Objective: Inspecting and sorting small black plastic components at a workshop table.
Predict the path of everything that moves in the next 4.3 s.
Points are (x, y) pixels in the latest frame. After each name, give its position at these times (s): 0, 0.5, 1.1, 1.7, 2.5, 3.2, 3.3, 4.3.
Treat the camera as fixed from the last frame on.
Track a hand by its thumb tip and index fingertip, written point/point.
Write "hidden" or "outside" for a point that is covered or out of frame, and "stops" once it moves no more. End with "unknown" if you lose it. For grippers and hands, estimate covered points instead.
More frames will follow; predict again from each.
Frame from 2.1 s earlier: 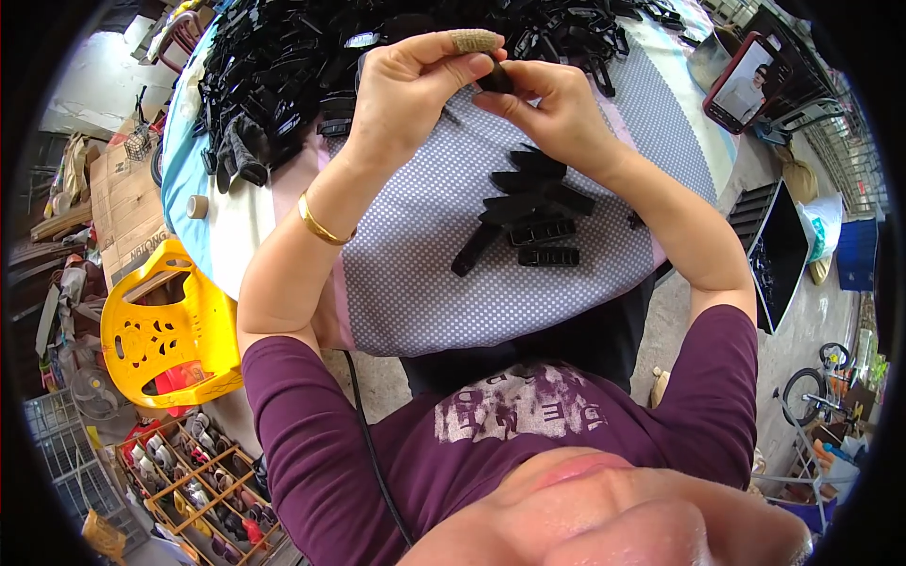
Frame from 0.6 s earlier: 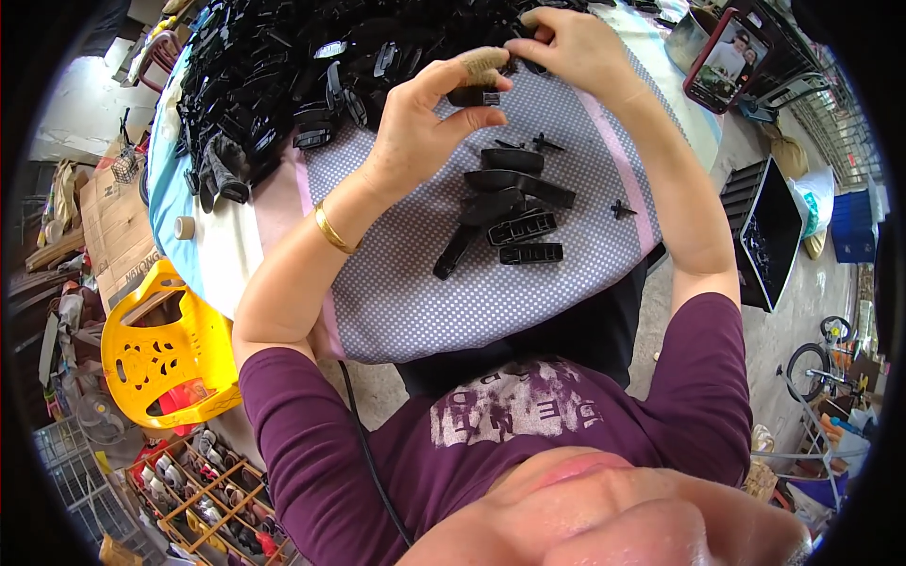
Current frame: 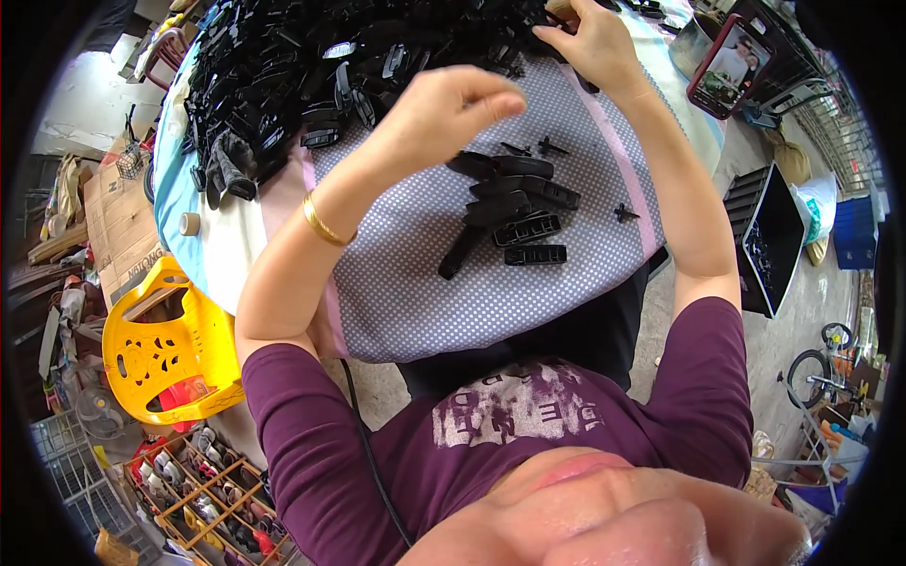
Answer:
black plastic hair clip: hidden hidden (470, 52) (472, 38) (471, 55) (482, 148) stops
black plastic hair clip: hidden hidden hidden hidden hidden (543, 61) (538, 64) (482, 39)
left hand: (518, 112)/(512, 95) (496, 56)/(490, 33) (495, 92)/(481, 55) (460, 45)/(459, 23) (460, 45)/(471, 26) (473, 81)/(462, 62) (463, 83)/(457, 67) (468, 50)/(470, 32)
right hand: (537, 30)/(553, 15) (513, 24)/(532, 18) (465, 70)/(469, 46) (490, 56)/(484, 33) (464, 87)/(460, 64) (542, 62)/(533, 41) (545, 67)/(534, 46) (499, 24)/(482, 32)

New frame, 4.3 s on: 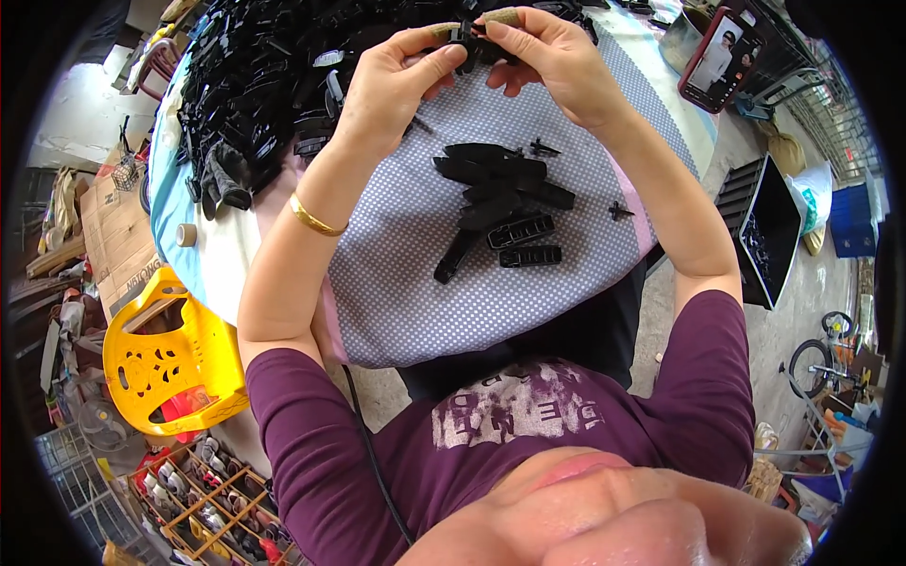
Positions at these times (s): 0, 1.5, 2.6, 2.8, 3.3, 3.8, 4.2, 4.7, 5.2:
black plastic hair clip: (471, 42) (564, 179) stops
black plastic hair clip: hidden hidden (471, 62) (466, 58) (458, 63) (468, 52) (469, 62) (520, 178) (505, 181)
left hand: (459, 53)/(461, 36) (524, 99)/(526, 75) (459, 71)/(453, 42) (458, 62)/(455, 35) (440, 54)/(453, 29) (458, 54)/(465, 23) (480, 80)/(481, 44) (536, 198)/(544, 165) (474, 84)/(462, 51)
right hand: (489, 27)/(473, 35) (559, 80)/(571, 59) (474, 53)/(462, 47) (470, 56)/(465, 50) (449, 98)/(454, 72) (459, 80)/(451, 49) (459, 84)/(451, 55) (570, 53)/(548, 33) (495, 47)/(495, 37)

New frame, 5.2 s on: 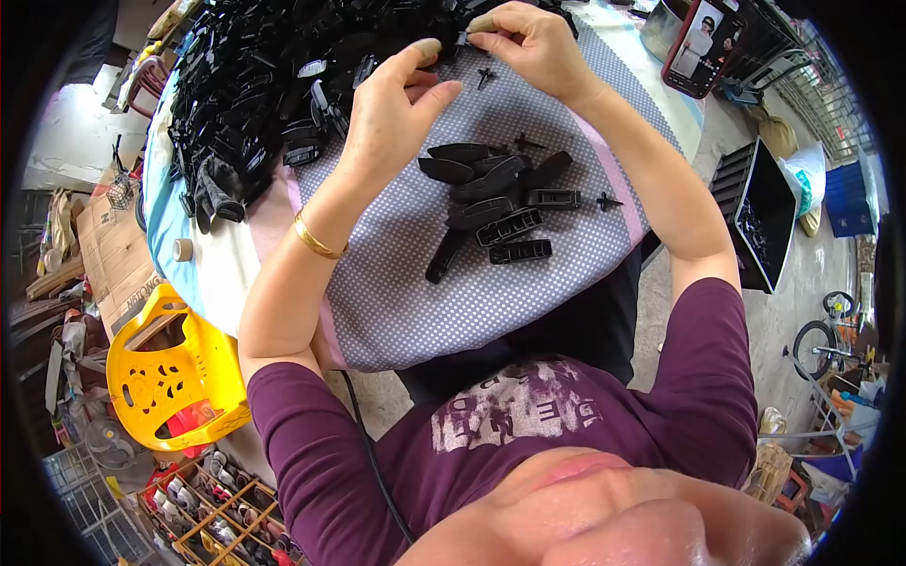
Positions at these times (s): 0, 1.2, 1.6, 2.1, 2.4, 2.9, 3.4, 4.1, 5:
black plastic hair clip: hidden (420, 81) (456, 67) (440, 67) (435, 63) (437, 68) (465, 94) (493, 149) (493, 149)
left hand: (455, 85)/(441, 53) (428, 71)/(433, 52) (447, 80)/(448, 58) (437, 73)/(429, 51) (428, 71)/(420, 45) (418, 60)/(425, 38) (473, 100)/(484, 57) (468, 83)/(451, 68) (447, 95)/(450, 72)
right hand: (474, 47)/(473, 38) (480, 44)/(465, 19) (458, 41)/(449, 14) (456, 54)/(449, 39) (455, 77)/(440, 47) (435, 99)/(434, 71) (499, 57)/(482, 38) (490, 53)/(469, 21) (472, 49)/(455, 39)

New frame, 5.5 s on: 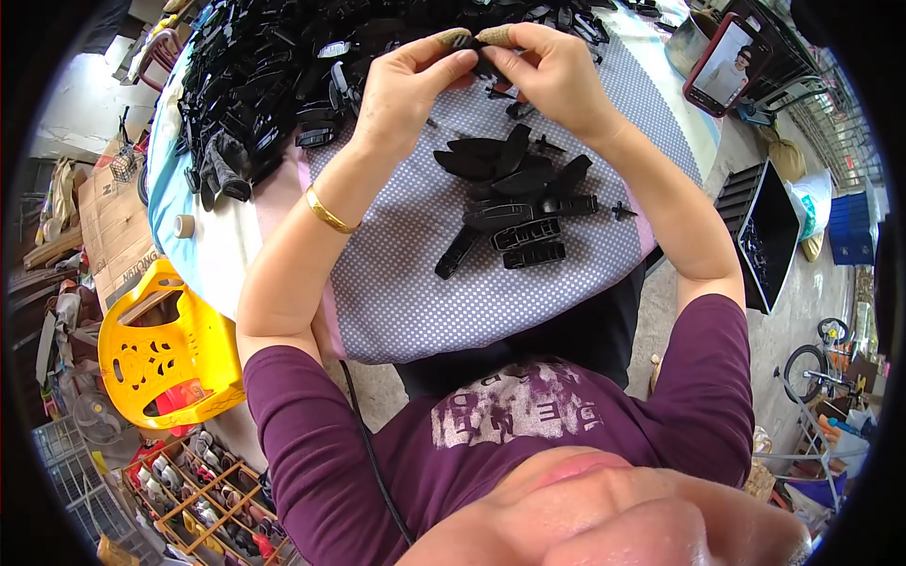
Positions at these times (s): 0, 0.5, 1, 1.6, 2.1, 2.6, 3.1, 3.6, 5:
black plastic hair clip: (474, 54) (478, 58) (505, 163) (448, 197) stops
black plastic hair clip: hidden hidden hidden (516, 66) (484, 29) (475, 38) (477, 47) (446, 31) (561, 150)
left hand: (466, 56)/(467, 36) (458, 43)/(470, 26) (516, 182)/(513, 151) (445, 67)/(441, 48) (455, 41)/(464, 23) (465, 50)/(464, 30) (459, 39)/(469, 18) (441, 34)/(438, 1) (466, 45)/(466, 18)
right hand: (487, 54)/(479, 39) (465, 88)/(462, 66) (531, 98)/(517, 76) (510, 79)/(500, 53) (506, 38)/(499, 21) (490, 55)/(488, 36) (475, 70)/(474, 47) (493, 53)/(484, 38) (530, 11)/(515, 3)

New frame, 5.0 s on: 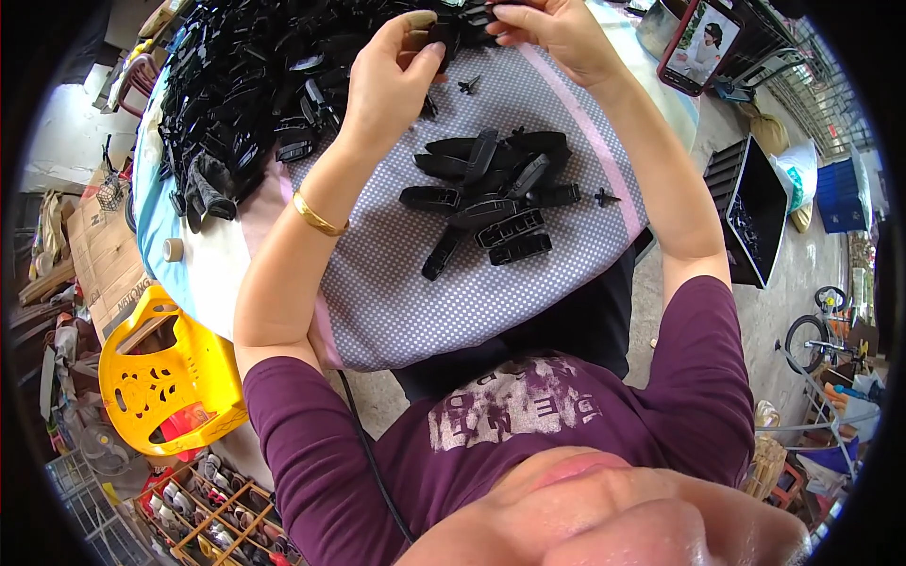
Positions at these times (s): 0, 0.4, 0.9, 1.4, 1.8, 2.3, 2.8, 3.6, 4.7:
black plastic hair clip: (478, 17) (444, 34) (441, 37) (457, 46) (436, 45) (507, 190) stops
black plastic hair clip: hidden hidden hidden hidden hidden hidden (438, 61) (429, 41) (435, 47)
left hand: (435, 46)/(433, 19) (423, 40)/(423, 20) (431, 46)/(427, 19) (435, 40)/(441, 16) (426, 36)/(431, 12) (455, 125)/(472, 104) (437, 70)/(449, 49) (422, 46)/(427, 19) (421, 40)/(426, 17)
right hand: (496, 6)/outside (471, 37)/(456, 10) (463, 56)/(448, 27) (448, 73)/(439, 52) (454, 45)/(443, 31) (513, 35)/(501, 28) (499, 48)/(495, 23) (457, 44)/(455, 41) (430, 74)/(439, 47)

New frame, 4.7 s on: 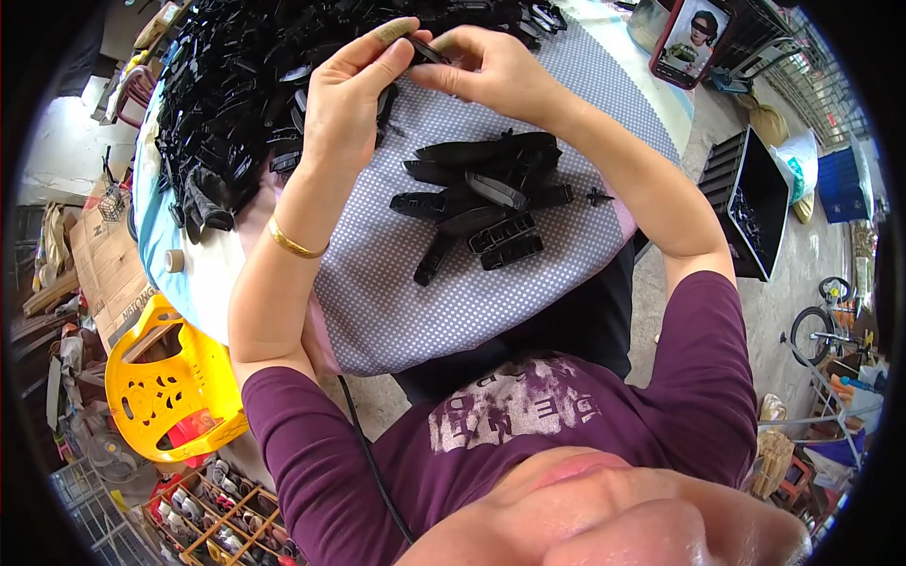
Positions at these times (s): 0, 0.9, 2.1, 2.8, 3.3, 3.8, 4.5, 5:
black plastic hair clip: (423, 51) (497, 165) (493, 172) stops
black plastic hair clip: hidden hidden (394, 68) (434, 65) (425, 51) (427, 51) (427, 55) (502, 155)
left hand: (406, 46)/(411, 23) (517, 183)/(522, 139) (406, 55)/(409, 44) (427, 66)/(433, 47) (413, 61)/(413, 41) (412, 63)/(407, 34) (407, 50)/(419, 26) (510, 167)/(514, 125)
right hand: (417, 80)/(427, 51) (501, 37)/(486, 23) outside (437, 49)/(436, 28) (443, 59)/(428, 42) (438, 69)/(429, 38) (422, 92)/(416, 62) (521, 14)/(528, 8)

